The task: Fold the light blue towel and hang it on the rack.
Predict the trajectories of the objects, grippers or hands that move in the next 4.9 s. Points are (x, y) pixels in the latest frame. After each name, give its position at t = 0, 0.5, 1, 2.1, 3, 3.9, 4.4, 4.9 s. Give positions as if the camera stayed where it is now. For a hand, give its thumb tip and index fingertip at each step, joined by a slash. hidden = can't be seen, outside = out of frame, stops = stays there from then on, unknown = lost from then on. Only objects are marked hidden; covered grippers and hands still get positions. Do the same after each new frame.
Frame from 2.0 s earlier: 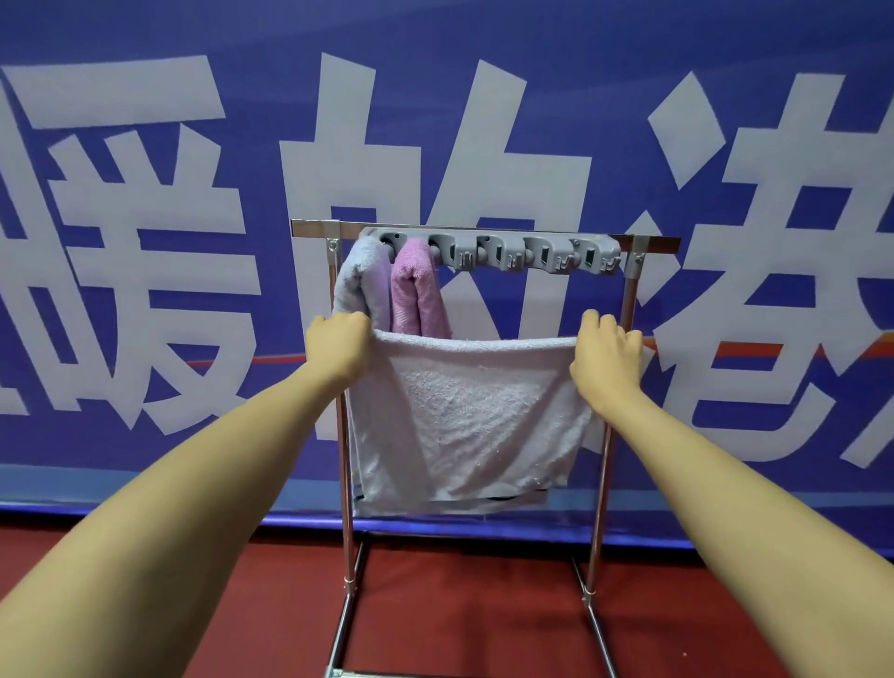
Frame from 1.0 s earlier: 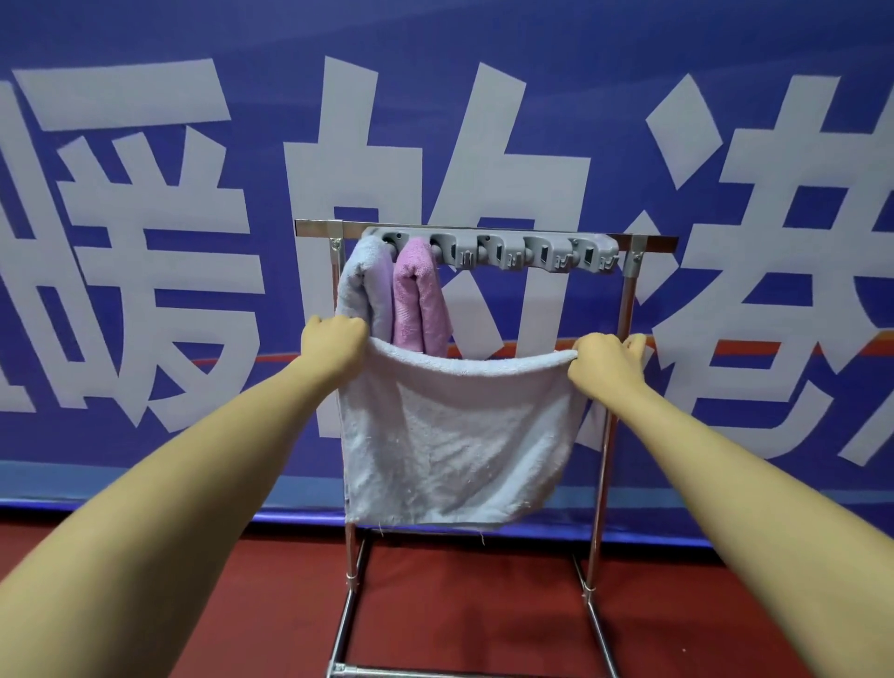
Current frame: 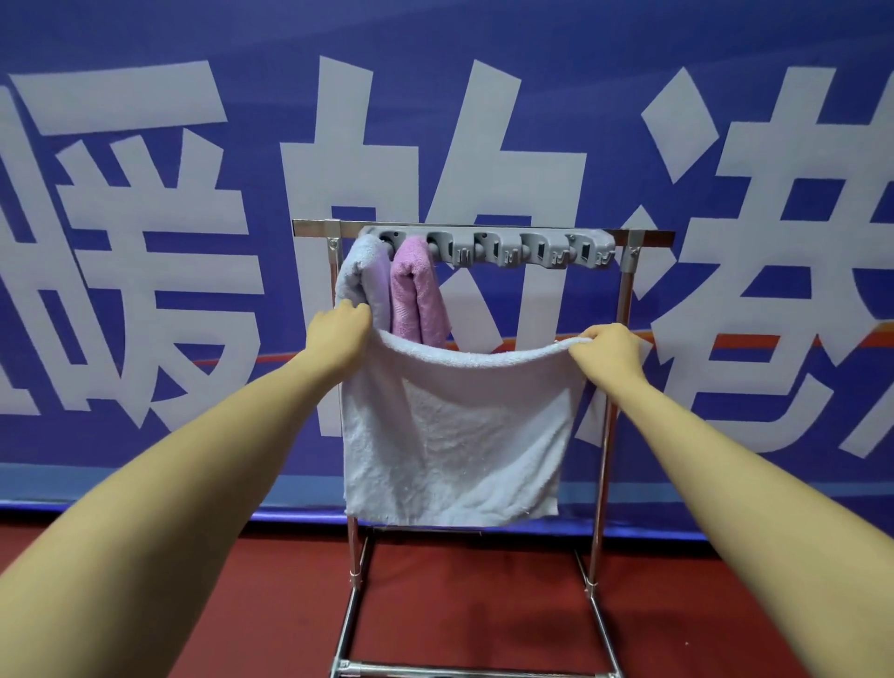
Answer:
light blue towel: (458, 436) (464, 435) (469, 433) (478, 459) (484, 460) (496, 442) (467, 433) (479, 436)
left hand: (348, 328)/(353, 323) (349, 326)/(353, 314) (343, 339)/(347, 340) (435, 334)/(457, 331) (476, 378)/(485, 372) (464, 344)/(435, 355) (435, 327)/(440, 307) (441, 332)/(441, 330)
right hand: (583, 350)/(573, 352) (597, 332)/(596, 334) (601, 344)/(602, 344) (526, 349)/(514, 345) (509, 353)/(511, 353) (566, 341)/(560, 338) (554, 353)/(522, 339) (496, 339)/(502, 331)

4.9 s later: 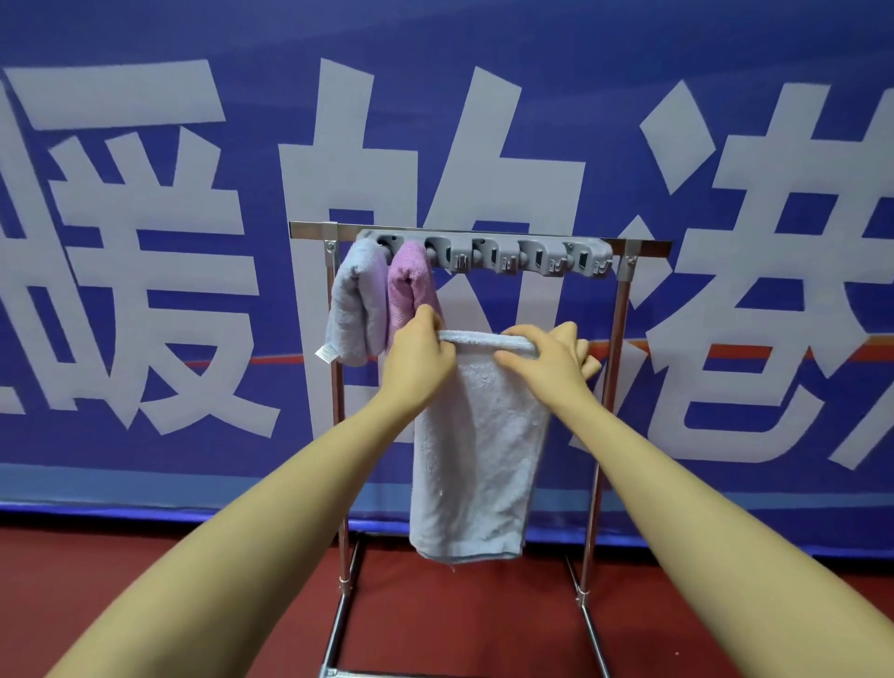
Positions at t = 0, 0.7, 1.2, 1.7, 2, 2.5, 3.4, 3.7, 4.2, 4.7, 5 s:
light blue towel: (475, 445) (495, 489) (465, 459) (472, 478) (487, 477) (492, 442) (464, 388) (440, 409) (428, 417) (453, 382) (444, 335)
left hand: (438, 339)/(438, 336) (478, 369)/(492, 345) (482, 366)/(467, 365) (486, 355)/(479, 349) (491, 365)/(478, 357) (465, 357)/(449, 346) (477, 328)/(471, 325) (464, 334)/(465, 317) (458, 363)/(454, 338) (461, 327)/(445, 321) (447, 277)/(446, 266)
right hand: (493, 347)/(499, 339) (477, 351)/(478, 349) (515, 370)/(502, 358) (506, 372)/(494, 372) (517, 360)/(515, 366) (504, 343)/(495, 325) (569, 327)/(580, 295) (485, 363)/(502, 303) (492, 343)/(492, 339) (522, 313)/(507, 295) (525, 286)/(505, 264)

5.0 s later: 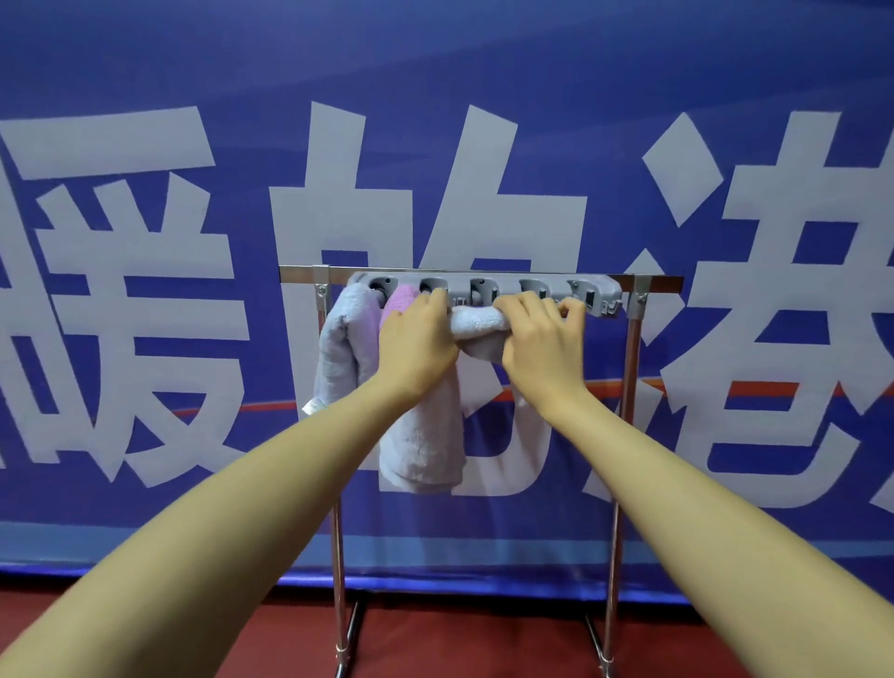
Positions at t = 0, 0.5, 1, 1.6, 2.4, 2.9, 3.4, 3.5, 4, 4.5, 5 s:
light blue towel: (440, 391) (442, 344) (448, 346) (457, 344) (461, 350) (457, 352) (463, 348) (460, 349) (451, 356) (459, 353) (451, 356)
left hand: (442, 327)/(441, 316) (446, 294)/(449, 273) (438, 304)/(455, 278) (442, 319)/(439, 296) (455, 370)/(441, 336) (401, 359)/(406, 363) (420, 343)/(430, 343) (424, 341)/(430, 341) (427, 347)/(429, 320) (422, 344)/(418, 334) (417, 331)/(422, 298)
right hand: (528, 336)/(506, 312) (469, 300)/(502, 288) (486, 295)/(492, 285) (491, 334)/(488, 324) (472, 357)/(478, 366) (431, 363)/(482, 338) (462, 387)/(479, 342) (454, 379)/(473, 343) (455, 337)/(459, 292) (478, 334)/(486, 301) (453, 345)/(472, 319)

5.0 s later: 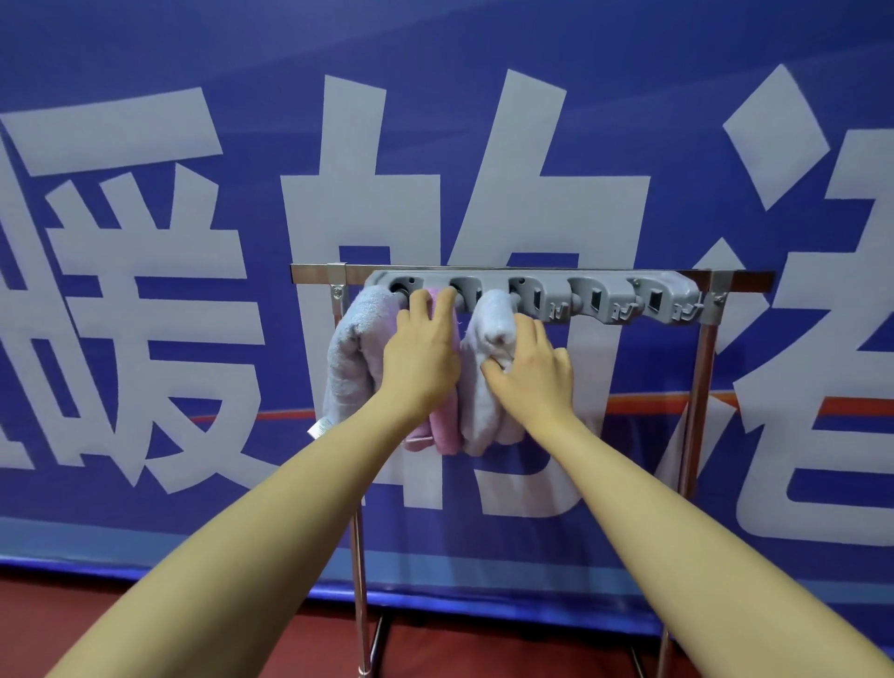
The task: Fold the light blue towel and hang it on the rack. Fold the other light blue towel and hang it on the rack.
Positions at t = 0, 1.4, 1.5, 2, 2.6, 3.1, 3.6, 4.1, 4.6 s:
left hand: (446, 343)/(451, 302) outside outside outside outside outside (448, 580)/(454, 567) (494, 592)/(484, 568) (475, 595)/(467, 626)
right hand: (488, 359)/(511, 327) outside outside outside outside (558, 669)/(550, 668) (590, 637)/(580, 641) (536, 545)/(555, 586) (575, 502)/(611, 557)

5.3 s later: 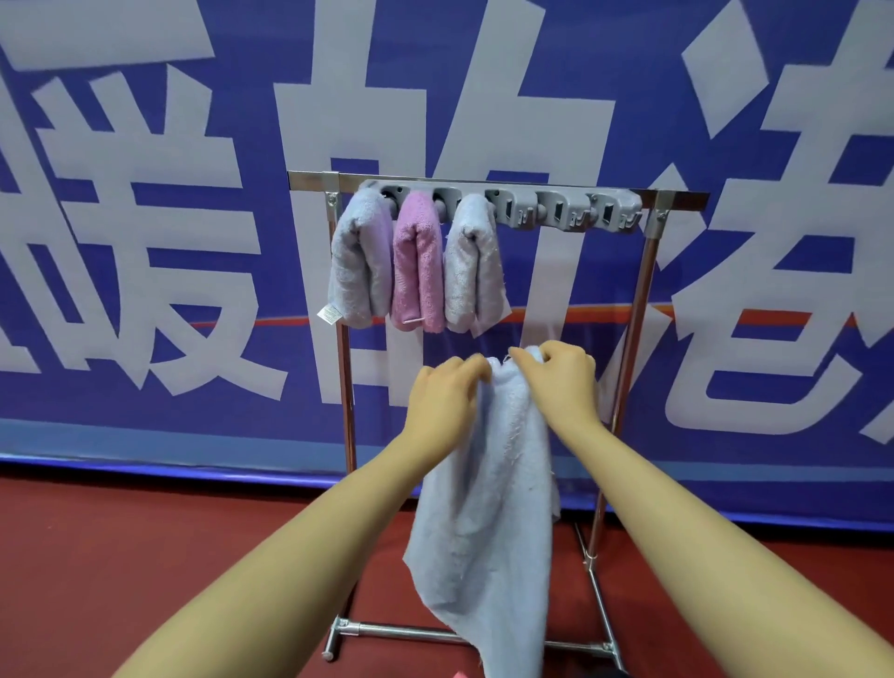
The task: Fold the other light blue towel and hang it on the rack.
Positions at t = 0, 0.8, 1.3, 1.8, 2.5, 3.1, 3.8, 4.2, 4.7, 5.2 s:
light blue towel: (489, 510) (466, 447) (462, 492) (491, 456) (460, 470) (458, 473) (485, 473) (463, 464) (477, 472) (460, 475)
left hand: (465, 377)/(482, 375) (481, 307)/(464, 339) (475, 371)/(475, 367) (490, 335)/(472, 366) (466, 320)/(447, 353) (446, 325)/(453, 337) (485, 314)/(478, 349) (473, 299)/(466, 326) (443, 320)/(466, 296) (472, 356)/(460, 346)
right hand: (517, 346)/(550, 377) (484, 402)/(491, 406) (504, 330)/(491, 335) (529, 329)/(514, 332) (491, 344)/(479, 348) (524, 322)/(512, 338) (495, 355)/(494, 341) (484, 341)/(493, 361) (501, 337)/(484, 326) (485, 315)/(480, 326)

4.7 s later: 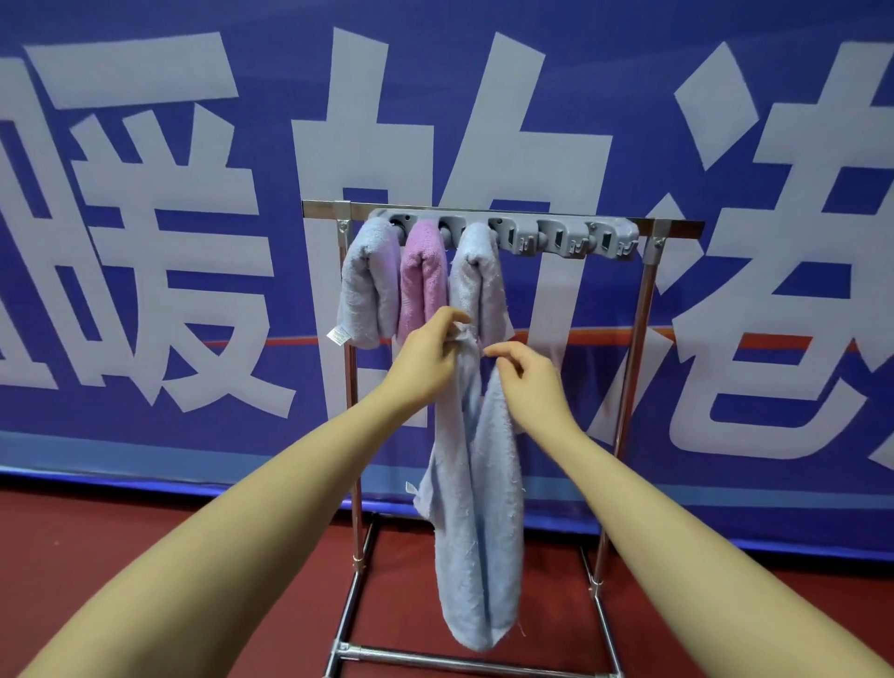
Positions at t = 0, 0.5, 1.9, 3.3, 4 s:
light blue towel: (476, 489) (463, 491) (483, 495) (473, 440) (474, 408)
left hand: (446, 343)/(468, 320) (474, 377)/(462, 368) (416, 350)/(417, 371) (352, 338)/(362, 337) (342, 297)/(349, 292)
right hand: (502, 359)/(486, 349) (487, 338)/(482, 348) (533, 367)/(536, 343) (610, 344)/(608, 333) (604, 304)/(601, 290)

